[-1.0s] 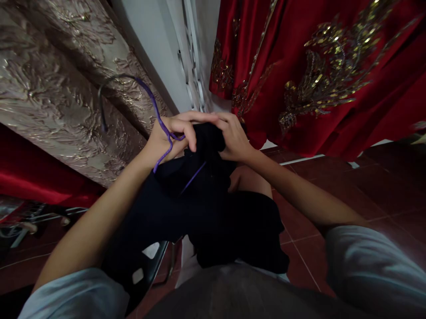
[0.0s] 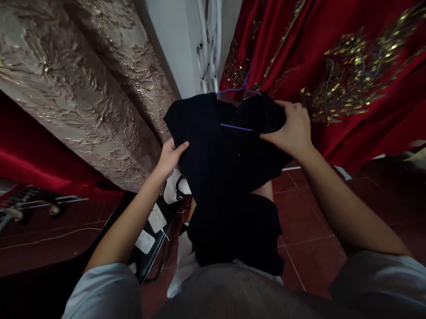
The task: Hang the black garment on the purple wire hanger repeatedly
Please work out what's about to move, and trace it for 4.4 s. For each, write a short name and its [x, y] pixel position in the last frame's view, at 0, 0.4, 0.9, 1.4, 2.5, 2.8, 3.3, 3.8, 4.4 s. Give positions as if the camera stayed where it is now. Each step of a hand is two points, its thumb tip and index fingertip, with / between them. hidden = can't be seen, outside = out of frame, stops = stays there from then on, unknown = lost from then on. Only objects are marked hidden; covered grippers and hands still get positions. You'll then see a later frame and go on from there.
black garment: [223, 155] [219, 145] [210, 159] [210, 156] [218, 155] [222, 149] [228, 156] [233, 161] [229, 189]
purple wire hanger: [240, 102] [220, 77] [219, 100] stops
left hand: [190, 142]/[187, 138] [183, 132]/[176, 127] [176, 158]/[175, 155] unknown
right hand: [257, 129]/[275, 100] [249, 110]/[261, 67] [231, 133]/[238, 105] [216, 170]/[216, 173] [226, 137]/[221, 147] [227, 96]/[225, 117] [218, 146]/[219, 154] [225, 165]/[225, 175] [229, 152]/[227, 159]

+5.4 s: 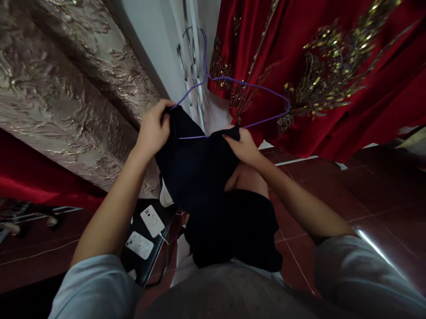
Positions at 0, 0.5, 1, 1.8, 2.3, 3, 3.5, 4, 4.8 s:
black garment: [198, 173] [223, 152] [220, 146] [201, 159] [184, 196] [212, 142] [212, 157] [209, 156] [212, 152]
purple wire hanger: [213, 102] [213, 102] [213, 102] [166, 108] [163, 169] [189, 85] [195, 103] [186, 101] [186, 101]
left hand: [174, 118]/[177, 108] [172, 105]/[165, 95] [170, 108]/[170, 109] [186, 113]/[190, 111] [155, 171]/[156, 173] [190, 154]/[193, 132] [199, 163]/[196, 160] [203, 178]/[185, 170] [205, 183]/[194, 174]

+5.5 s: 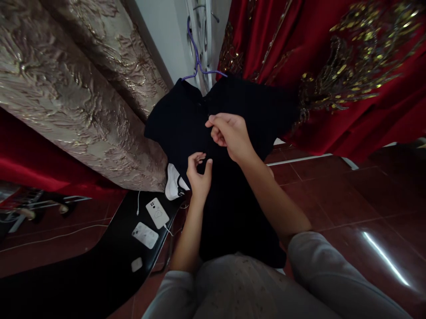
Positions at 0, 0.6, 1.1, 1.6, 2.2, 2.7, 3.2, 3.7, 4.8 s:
black garment: [216, 155] [219, 154] [218, 150] [216, 148] [229, 153] [228, 184] [218, 164] [204, 163] [233, 139]
left hand: [210, 159]/[203, 153] [211, 125]/[209, 126] [208, 104]/[206, 93] [141, 116]/[145, 121] [189, 157]/[190, 156] [227, 133]/[229, 134] [189, 167]/[187, 166] [155, 142]/[154, 147] [176, 83]/[176, 84]
right hand: [206, 111]/[207, 125] [205, 119]/[209, 132] [212, 90]/[212, 107] [201, 135]/[207, 143] [228, 159]/[227, 164] [215, 162]/[216, 151] [218, 113]/[220, 112] [222, 115]/[234, 125] unknown

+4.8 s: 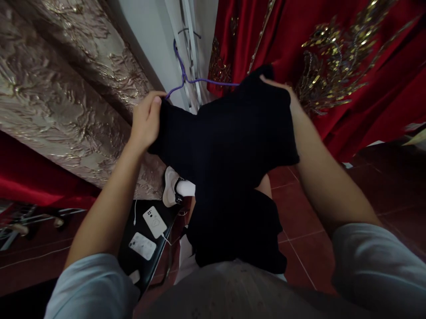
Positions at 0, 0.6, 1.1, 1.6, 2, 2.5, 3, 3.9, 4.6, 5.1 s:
black garment: [223, 146] [225, 141] [204, 160] [176, 199] [206, 149] [206, 153] [204, 157] [212, 152] [205, 152] [210, 156]
purple wire hanger: [190, 96] [187, 91] [155, 110] [174, 154] [219, 96] [194, 95] [195, 104] stops
left hand: [166, 98]/[166, 98] [168, 97]/[165, 101] [162, 117]/[164, 116] [204, 149]/[189, 153] [139, 132]/[171, 146] [170, 148]/[166, 141] [179, 163]/[173, 157] [214, 182]/[214, 192] [209, 166]/[210, 169] [194, 121]/[191, 120]

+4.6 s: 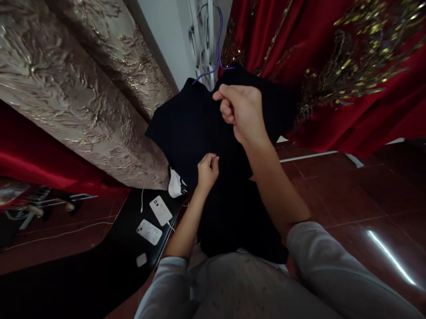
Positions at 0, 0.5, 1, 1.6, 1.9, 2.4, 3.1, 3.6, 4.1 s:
black garment: [216, 142] [222, 146] [239, 133] [240, 137] [234, 143] [232, 165] [220, 166] [209, 152] [212, 150]
left hand: [219, 157]/[219, 161] [209, 107]/[205, 107] unknown
right hand: [220, 77]/[216, 102] [217, 121]/[219, 133] [212, 143]/[213, 152] [202, 159]/[202, 168] [216, 155]/[218, 148] [226, 150]/[224, 149] [224, 123]/[218, 117] [235, 119]/[238, 123] [238, 119]/[244, 124]

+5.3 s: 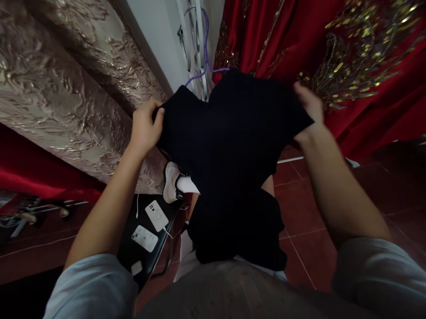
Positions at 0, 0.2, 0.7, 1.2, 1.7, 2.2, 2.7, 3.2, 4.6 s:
black garment: [230, 142] [233, 135] [204, 166] [186, 191] [206, 118] [212, 147] [211, 145] [214, 146] [226, 138]
purple wire hanger: [209, 80] [204, 74] [161, 113] [156, 160] [179, 52] [196, 94] stops
left hand: [167, 107]/[167, 107] [169, 107]/[168, 100] [185, 125]/[184, 120] [148, 160]/[153, 161] [176, 141]/[168, 114] [203, 151]/[194, 125] [206, 151]/[203, 140] [208, 176]/[205, 169] [167, 131]/[168, 136]
right hand: [292, 74]/[273, 92] [283, 83]/[278, 93] [219, 209]/[202, 178] [225, 144]/[221, 150] [287, 29]/[280, 69] [286, 89]/[281, 107] [204, 150]/[210, 169] [213, 168]/[216, 183] [193, 153]/[195, 164]

